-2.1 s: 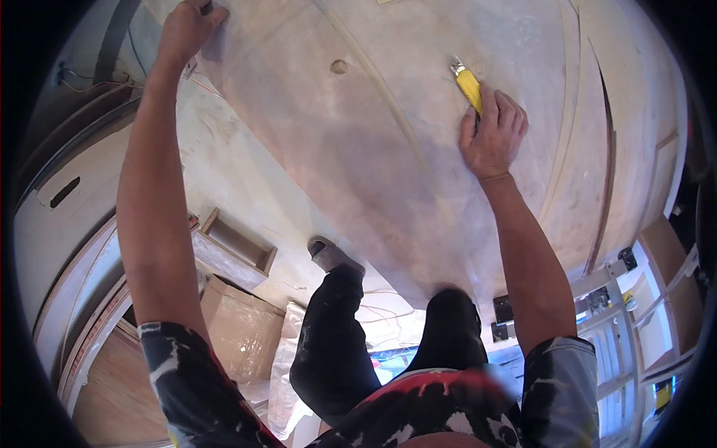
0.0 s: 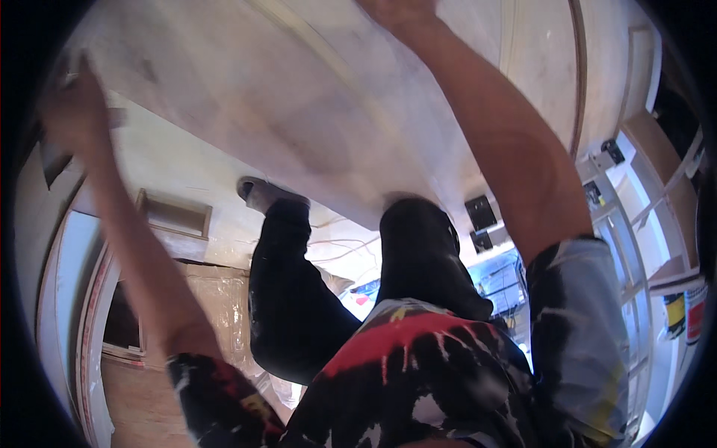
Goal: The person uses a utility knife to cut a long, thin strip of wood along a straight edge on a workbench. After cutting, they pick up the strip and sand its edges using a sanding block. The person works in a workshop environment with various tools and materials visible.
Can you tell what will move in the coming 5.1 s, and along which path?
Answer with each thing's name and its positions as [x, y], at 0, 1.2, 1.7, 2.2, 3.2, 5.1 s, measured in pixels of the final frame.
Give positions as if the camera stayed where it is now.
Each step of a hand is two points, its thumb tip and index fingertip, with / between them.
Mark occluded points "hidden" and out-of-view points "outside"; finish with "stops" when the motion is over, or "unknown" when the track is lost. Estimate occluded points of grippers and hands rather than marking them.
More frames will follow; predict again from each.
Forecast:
yellow utility knife: hidden outside hidden outside [437, 195] [380, 110]
right hand: outside outside outside [276, 2]/outside [437, 204]/[444, 202] [392, 124]/[394, 119]

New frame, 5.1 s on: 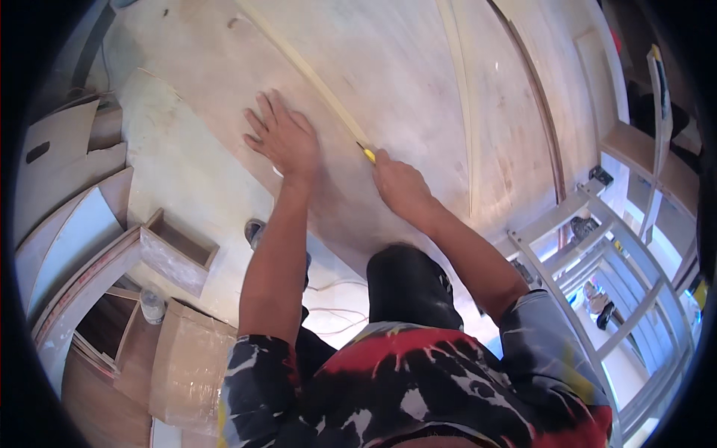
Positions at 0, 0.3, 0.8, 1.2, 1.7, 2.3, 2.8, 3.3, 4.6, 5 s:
yellow utility knife: [370, 156] [419, 229] [433, 247] [288, 35] [238, 0] [262, 27] [358, 144] [422, 235] [238, 3] outside
right hand: [380, 167]/[382, 164] [422, 237]/[427, 236] [435, 256]/[442, 253] [292, 52]/[301, 47] [239, 25]/[251, 11] [276, 40]/[279, 36] [366, 157]/[373, 154] [423, 244]/[431, 242] [241, 24]/[252, 13] [245, 16]/[245, 14]

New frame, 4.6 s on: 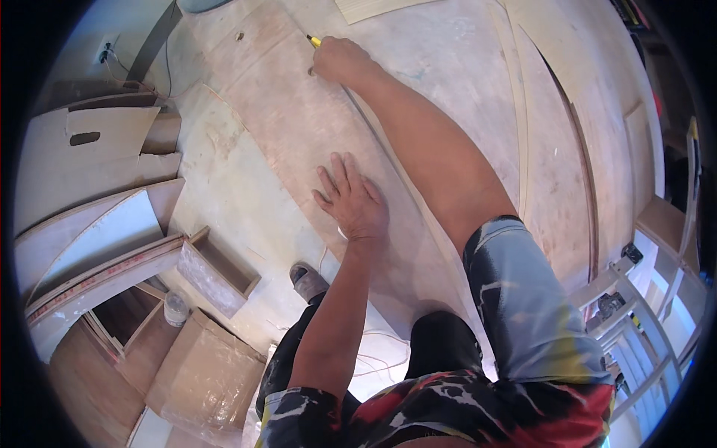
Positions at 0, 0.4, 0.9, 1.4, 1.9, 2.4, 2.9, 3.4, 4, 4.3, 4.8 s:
yellow utility knife: [316, 41] [313, 37] [373, 121] [453, 282] [474, 310] [328, 46] [313, 36] [394, 153] [421, 179] [529, 167] [529, 239]
long thin wood strip: [398, 166] [398, 166] [398, 166] [398, 166] [398, 166] [398, 166] [398, 166] [398, 166] [392, 131] [506, 108] [512, 171]
bunch of thin wood strips: [521, 118] [521, 118] [521, 118] [521, 118] [521, 118] [521, 118] [521, 118] [521, 118] [521, 118] [521, 118] [534, 166]
right hand: [318, 65]/[329, 56] [323, 58]/[321, 54] [385, 140]/[387, 136] [453, 290]/[460, 289] [471, 311]/[480, 312] [329, 69]/[341, 62] [320, 63]/[321, 55] [397, 171]/[405, 167] [430, 193]/[435, 188] [524, 180]/[531, 172] [511, 238]/[523, 239]

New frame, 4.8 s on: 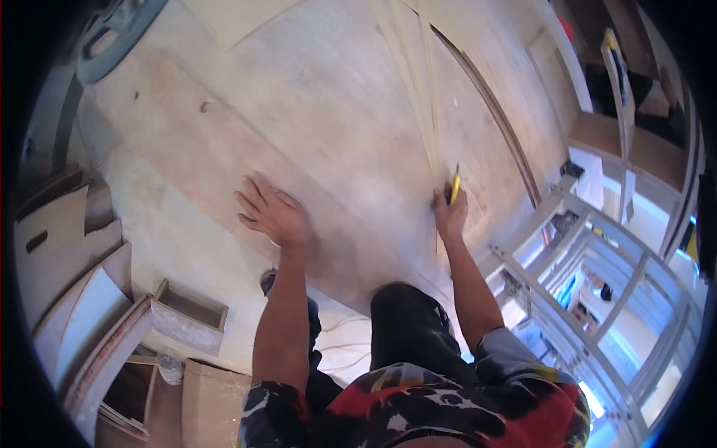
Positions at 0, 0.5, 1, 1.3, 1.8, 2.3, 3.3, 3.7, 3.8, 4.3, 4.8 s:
yellow utility knife: [455, 187] [446, 193] [464, 433] outside hidden hidden hidden hidden hidden hidden hidden
long thin wood strip: [423, 129] [431, 137] [425, 316] [302, 402] [80, 76] [102, 317] hidden hidden hidden hidden hidden
bunch of thin wood strips: [426, 123] [438, 145] outside hidden hidden hidden hidden hidden hidden hidden hidden
left hand: [275, 190]/[253, 175] [276, 185]/[259, 165] [296, 304]/[311, 298] outside/[290, 420] unknown
right hand: [437, 193]/[450, 189] [430, 204]/[439, 199] [423, 418]/[433, 410] outside unknown

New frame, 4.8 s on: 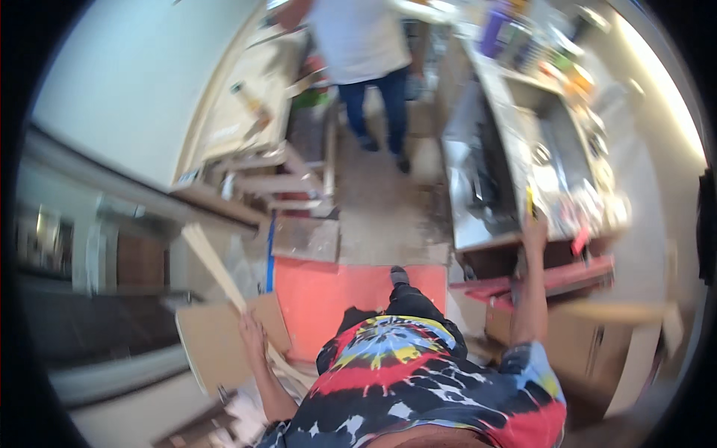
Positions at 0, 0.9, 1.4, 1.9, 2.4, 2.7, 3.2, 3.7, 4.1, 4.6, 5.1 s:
yellow utility knife: [530, 204] [244, 123] stops
long thin wood strip: [226, 282] [184, 253] [207, 196] [219, 144] [245, 125] [236, 109] [221, 72] [252, 89] [189, 92] [141, 189] [226, 296]
bunch of thin wood strips: [226, 282] [219, 260] [243, 206] [251, 150] [270, 128] [264, 111] [237, 92] [240, 96] [228, 115] stops
left hand: [244, 311]/[256, 309] [193, 275]/[207, 276] [218, 254]/[228, 260] [213, 215]/[223, 218] [220, 186]/[230, 188] [219, 184]/[230, 189] [224, 156]/[231, 165] [224, 278]/[230, 282] [213, 253]/[225, 264] [191, 236]/[198, 244] [211, 330]/[216, 322]
right hand: [524, 213]/[530, 207] [221, 164]/[229, 151] [191, 166]/[195, 169] [223, 88]/[231, 86] [262, 71]/[268, 72] [248, 53]/[254, 54] [210, 18]/[217, 12] [243, 37]/[252, 37] [188, 69]/[190, 74] [161, 191]/[158, 178] [234, 284]/[227, 286]

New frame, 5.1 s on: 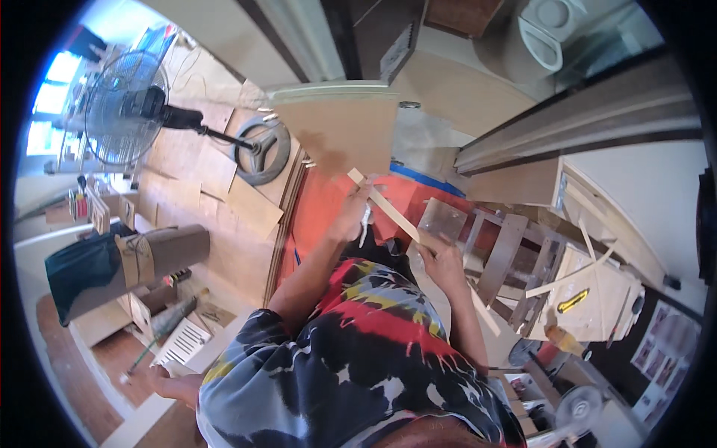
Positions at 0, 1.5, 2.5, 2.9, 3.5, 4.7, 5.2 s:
long thin wood strip: [409, 227] [338, 108] [380, 113] [377, 92] [484, 68] [548, 293] [522, 369]
bottle of amber liquid: [562, 339] [562, 339] [562, 339] [562, 339] [562, 339] [547, 338] [508, 386]
left hand: [367, 179]/[377, 179] [281, 112]/[281, 112] [273, 115]/[274, 116] [255, 129]/[260, 135] [423, 169]/[434, 155] [491, 308]/[493, 292] [501, 359]/[507, 350]
right hand: [421, 249]/[421, 233] [348, 108]/[347, 101] [410, 115]/[411, 108] [416, 107]/[418, 97] [390, 169]/[397, 158] [537, 341]/[538, 341] [509, 385]/[510, 374]

